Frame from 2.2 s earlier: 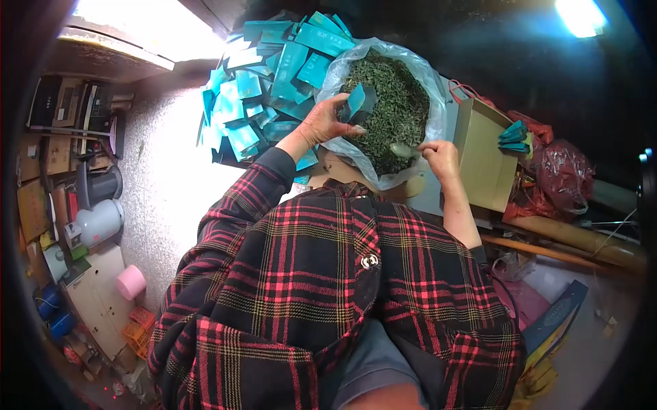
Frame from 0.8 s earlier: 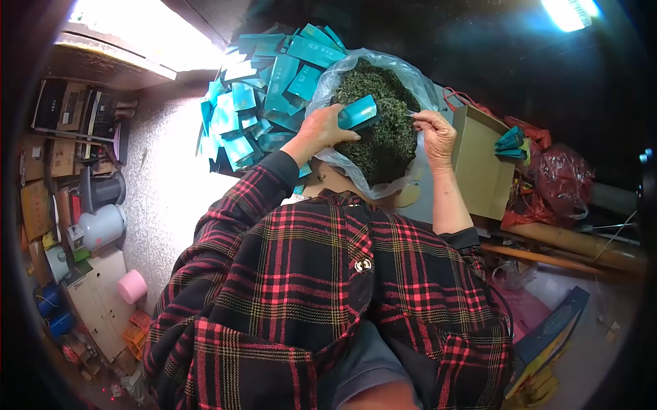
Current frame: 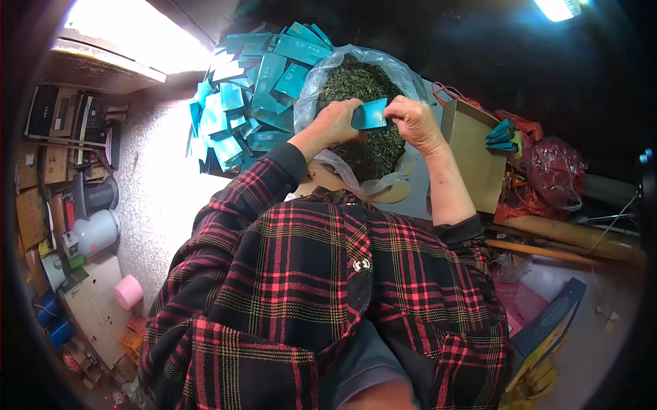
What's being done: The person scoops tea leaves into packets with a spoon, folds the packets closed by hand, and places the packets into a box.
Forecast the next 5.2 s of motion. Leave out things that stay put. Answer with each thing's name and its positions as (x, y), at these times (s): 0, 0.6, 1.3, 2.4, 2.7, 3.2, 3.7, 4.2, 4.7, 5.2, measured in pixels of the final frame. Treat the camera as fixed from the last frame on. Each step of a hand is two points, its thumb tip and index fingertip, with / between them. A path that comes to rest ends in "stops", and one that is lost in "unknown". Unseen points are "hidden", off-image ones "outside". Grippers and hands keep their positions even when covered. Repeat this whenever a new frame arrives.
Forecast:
clear plastic spoon: (382, 101) (370, 94) (397, 133) (398, 104) (392, 102) (379, 98) (383, 137) (380, 109) (398, 97) (387, 98)
teal tea packet: (370, 115) (364, 109) (353, 105) (360, 108) (369, 114) (360, 108) (345, 99) (344, 100) (356, 104) (361, 107)
left hand: (365, 138)/(361, 112) (369, 135)/(359, 109) (360, 132)/(348, 100) (358, 132)/(349, 103) (361, 137)/(355, 105) (362, 133)/(353, 103) (350, 124)/(332, 93) (349, 127)/(331, 95) (357, 130)/(345, 99) (363, 134)/(355, 101)
right hand: (395, 114)/(389, 114) (390, 101)/(392, 104) (413, 132)/(407, 130) (421, 111)/(416, 106) (398, 115)/(393, 115) (400, 102)/(395, 103) (395, 132)/(393, 132) (397, 112)/(394, 108) (422, 100)/(420, 96) (385, 112)/(378, 111)

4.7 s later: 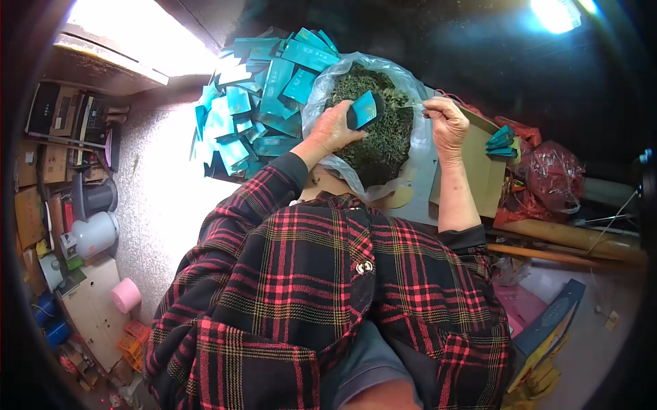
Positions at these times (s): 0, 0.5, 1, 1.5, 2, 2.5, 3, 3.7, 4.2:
clear plastic spoon: (406, 105) (396, 105) (384, 106) (398, 123) (395, 114) (392, 111) (388, 111) (405, 109) (383, 130)
left hand: (364, 136)/(352, 105) (370, 140)/(362, 108) (370, 138)/(363, 106) (363, 136)/(353, 103) (359, 136)/(348, 104) (368, 139)/(361, 107) (374, 137)/(368, 105) (364, 137)/(355, 103) (370, 135)/(366, 101)
right hand: (428, 108)/(426, 104) (394, 119)/(387, 118) (401, 111)/(399, 112) (410, 118)/(405, 118) (418, 118)/(414, 112) (413, 111)/(406, 111) (398, 106)/(398, 110) (432, 111)/(425, 109) (402, 143)/(392, 129)

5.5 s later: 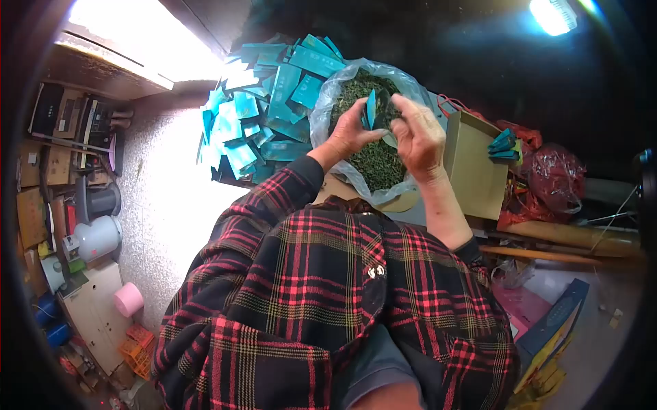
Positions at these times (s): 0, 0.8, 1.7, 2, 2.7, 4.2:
teal tea packet: (372, 110) (470, 138) (504, 158) (505, 156) (512, 160) (506, 161)
left hand: (385, 131)/(373, 99) (448, 146)/(465, 118) (459, 161)/(473, 145) (480, 164)/(483, 153) (504, 152)/(504, 142) (476, 153)/(475, 150)
right hand: (390, 125)/(389, 107) (485, 146)/(486, 141) (506, 165)/(507, 164) (507, 162)/(511, 160) (506, 162)/(525, 164) (498, 163)/(519, 170)

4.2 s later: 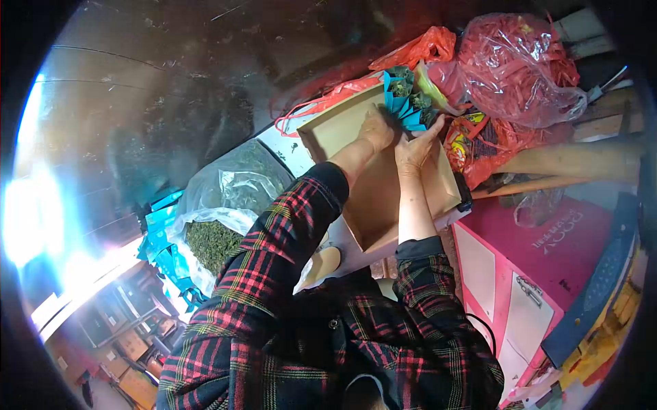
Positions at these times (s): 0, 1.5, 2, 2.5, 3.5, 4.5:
left hand: (385, 124)/(384, 119) (392, 122)/(387, 107) (401, 117)/(396, 96) (404, 126)/(396, 116) (399, 131)/(394, 122) (398, 138)/(398, 122)
right hand: (407, 132)/(445, 116) (406, 124)/(435, 112) (401, 120)/(420, 102) (408, 120)/(428, 102) (418, 127)/(439, 108) (416, 121)/(435, 107)

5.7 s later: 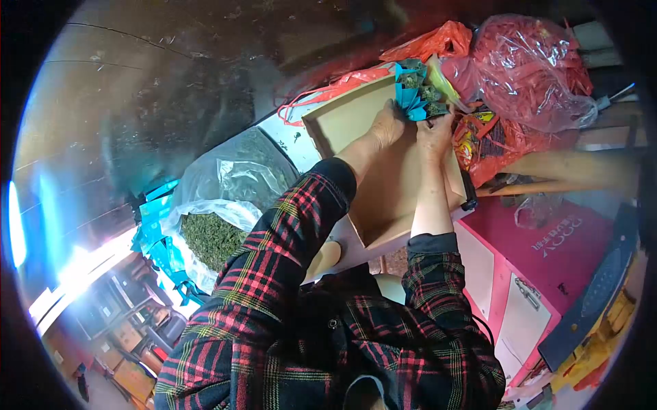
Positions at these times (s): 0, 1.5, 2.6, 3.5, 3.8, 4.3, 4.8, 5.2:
teal tea packet: (425, 110) (424, 112) (423, 112) (426, 106) (425, 104) (420, 118) stops
left hand: (401, 113)/(397, 106) (394, 126)/(399, 115) (420, 123)/(403, 96) (415, 112)/(395, 92) (419, 110)/(396, 85) (403, 105)/(396, 87) (400, 102)/(395, 86) (397, 99)/(393, 88)
right hand: (420, 116)/(448, 101) (426, 122)/(441, 111) (418, 57)/(410, 55) (453, 70)/(452, 57) (424, 107)/(442, 84) (423, 107)/(434, 88) (426, 106)/(428, 87) (421, 96)/(419, 80)

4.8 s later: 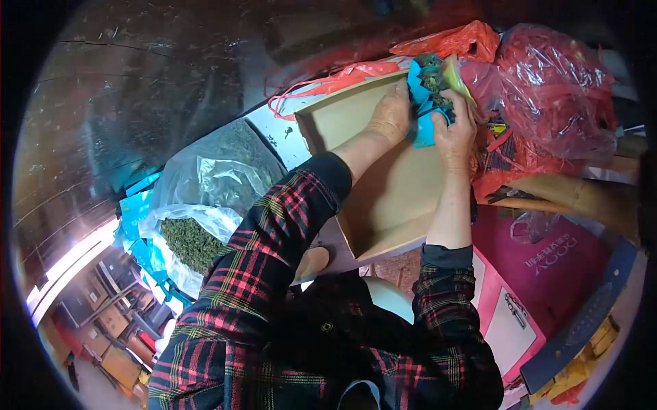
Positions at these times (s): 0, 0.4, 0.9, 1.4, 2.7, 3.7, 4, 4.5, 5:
teal tea packet: (429, 127) (427, 129) (433, 130) (428, 134) (397, 161) (414, 146) (432, 130) (429, 112) (430, 113)
left hand: (409, 104)/(405, 85) (406, 99)/(402, 87) (411, 103)/(403, 88) (407, 109)/(398, 95) (386, 168)/(384, 154) (402, 157)/(400, 144) (423, 141)/(418, 127) (415, 125)/(405, 120) (407, 129)/(403, 125)
right hand: (440, 113)/(445, 93) (435, 102)/(436, 84) (443, 111)/(454, 85) (441, 117)/(450, 93) (441, 113)/(444, 109) (458, 123)/(466, 109) (437, 153)/(447, 140) (419, 133)/(434, 119) (427, 129)/(439, 111)

